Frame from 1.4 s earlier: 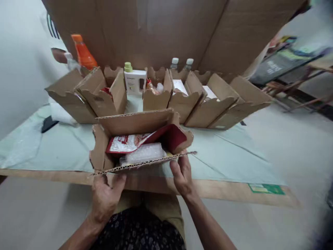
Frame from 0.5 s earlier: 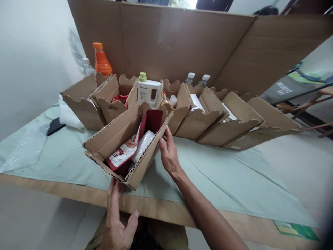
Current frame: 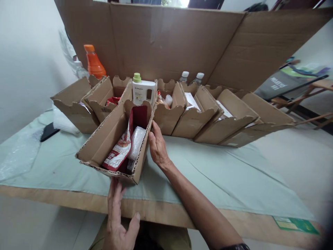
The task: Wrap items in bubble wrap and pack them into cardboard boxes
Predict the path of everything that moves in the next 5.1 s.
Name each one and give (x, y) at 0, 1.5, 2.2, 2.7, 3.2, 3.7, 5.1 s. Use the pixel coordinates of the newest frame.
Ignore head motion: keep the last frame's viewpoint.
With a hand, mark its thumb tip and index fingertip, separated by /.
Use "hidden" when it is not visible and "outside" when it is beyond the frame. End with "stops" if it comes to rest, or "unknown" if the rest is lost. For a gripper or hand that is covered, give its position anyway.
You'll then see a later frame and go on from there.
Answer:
cardboard box with red and white pouch: (120, 142) (140, 108) (137, 104) stops
cardboard box with red snack bags: (108, 99) (108, 99) (108, 99) (98, 121) (162, 176) (178, 140) (174, 132)
bubble wrap strip: (18, 154) (18, 154) (18, 154) (18, 154) (18, 154) (18, 154) (9, 148)
left hand: (132, 206)/(117, 183) (146, 150)/(144, 135) (132, 194)/(142, 184) (106, 185)/(91, 170) (109, 195)/(104, 176) (151, 160)/(145, 147) (23, 165)/(26, 162)
right hand: (150, 133)/(150, 118) (154, 135)/(150, 133) (138, 132)/(135, 123) (115, 137)/(111, 139) (225, 202)/(222, 167) (197, 163)/(196, 153) unknown

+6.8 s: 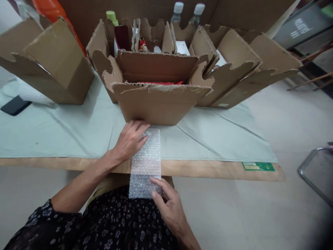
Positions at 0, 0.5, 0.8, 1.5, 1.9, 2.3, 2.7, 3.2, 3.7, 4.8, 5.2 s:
bubble wrap strip: (145, 163) (145, 159) (145, 148) (144, 146) (145, 144) (145, 145) (144, 145) (140, 151) (146, 159) (178, 77) (158, 96)
left hand: (145, 133)/(148, 126) (129, 187)/(143, 173) (133, 163)/(136, 151) (134, 171)/(141, 162) (135, 153)/(139, 147) (135, 159)/(139, 151) (135, 147)/(138, 142) (133, 157)/(127, 137) (140, 158)/(139, 138) (127, 112)/(128, 108) (128, 111)/(129, 109)
right hand: (154, 191)/(149, 180) (159, 180)/(151, 173) (172, 178)/(169, 165) (153, 165)/(143, 161) (158, 160)/(152, 153) (153, 158)/(146, 152) (152, 157)/(149, 147) (152, 156)/(146, 151) (154, 163)/(152, 155) (195, 69)/(188, 61) (131, 95)/(133, 100)

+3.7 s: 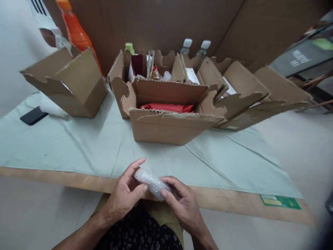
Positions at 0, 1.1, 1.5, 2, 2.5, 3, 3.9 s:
cardboard box with red snack bags: (168, 113) (170, 115) (170, 113) (168, 111) (193, 142) (202, 141) (60, 127)
bubble wrap strip: (152, 183) (192, 109) (171, 122) (151, 135) stops
left hand: (146, 183)/(146, 159) (138, 134)/(140, 132) (140, 134)/(140, 133) (138, 132)/(115, 104) (155, 175)/(144, 150) (152, 170)/(136, 138) (93, 177)/(54, 161)
right hand: (162, 189)/(159, 180) (210, 106)/(203, 98) (142, 115)/(143, 120) (238, 135)/(243, 124) (206, 173)/(211, 166) (206, 166)/(219, 151) (98, 112)/(112, 93)

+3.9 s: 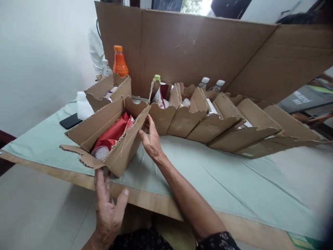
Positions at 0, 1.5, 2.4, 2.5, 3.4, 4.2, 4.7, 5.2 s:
cardboard box with red snack bags: (110, 138) (133, 103) stops
cardboard box with white and purple packs: (109, 92) (109, 92) (106, 99) (105, 99) (143, 158) (212, 144) stops
bubble wrap strip: hidden hidden hidden hidden (76, 127) (76, 127) (77, 133) (151, 197)
left hand: (126, 187)/(99, 166) (143, 156)/(145, 141) (137, 166)/(142, 159) (136, 164)/(141, 158) (107, 166)/(100, 148) (116, 144)/(112, 129) (67, 125)/(68, 127) (158, 178)/(152, 176)
right hand: (137, 129)/(146, 113) (144, 135)/(140, 133) (109, 106)/(106, 98) (107, 104)/(106, 105) (197, 177)/(198, 149) (209, 178)/(214, 167) (212, 178)/(217, 167) (176, 209)/(176, 197)

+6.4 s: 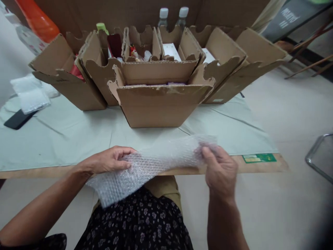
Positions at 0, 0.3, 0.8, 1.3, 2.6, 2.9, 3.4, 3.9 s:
bubble wrap strip: (153, 163) (169, 148) (172, 146) (148, 145) (144, 144) (142, 144) (145, 144) (146, 148)
left hand: (136, 168)/(143, 161) (131, 143)/(134, 137) (154, 160)/(160, 154) (137, 143)/(139, 132) (127, 138)/(128, 130) (126, 136)/(127, 128) (126, 140)/(122, 135) (126, 142)/(123, 144)
right hand: (202, 147)/(198, 144) (217, 142)/(214, 143) (211, 143)/(211, 140) (161, 146)/(155, 140) (160, 145)/(157, 140) (155, 147)/(150, 144) (165, 140)/(165, 134) (168, 143)/(171, 135)

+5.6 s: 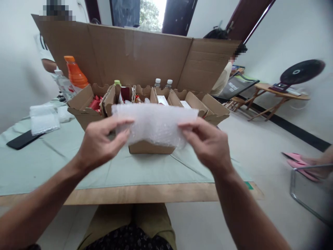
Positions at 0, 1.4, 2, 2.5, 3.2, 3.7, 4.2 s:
cardboard box with white and purple packs: (152, 146) (152, 146) (161, 130) (158, 132) (56, 153) (30, 159) (36, 119)
left hand: (127, 130)/(130, 126) (144, 109)/(140, 107) (142, 145)/(128, 127) (143, 150)/(126, 123) (51, 186)/(6, 175) (39, 189)/(12, 183) (59, 135)/(2, 131)
right hand: (181, 129)/(175, 128) (178, 107)/(178, 117) (174, 145)/(181, 128) (175, 147)/(180, 137) (95, 147)/(101, 129) (83, 151)/(88, 135) (92, 157)/(90, 144)

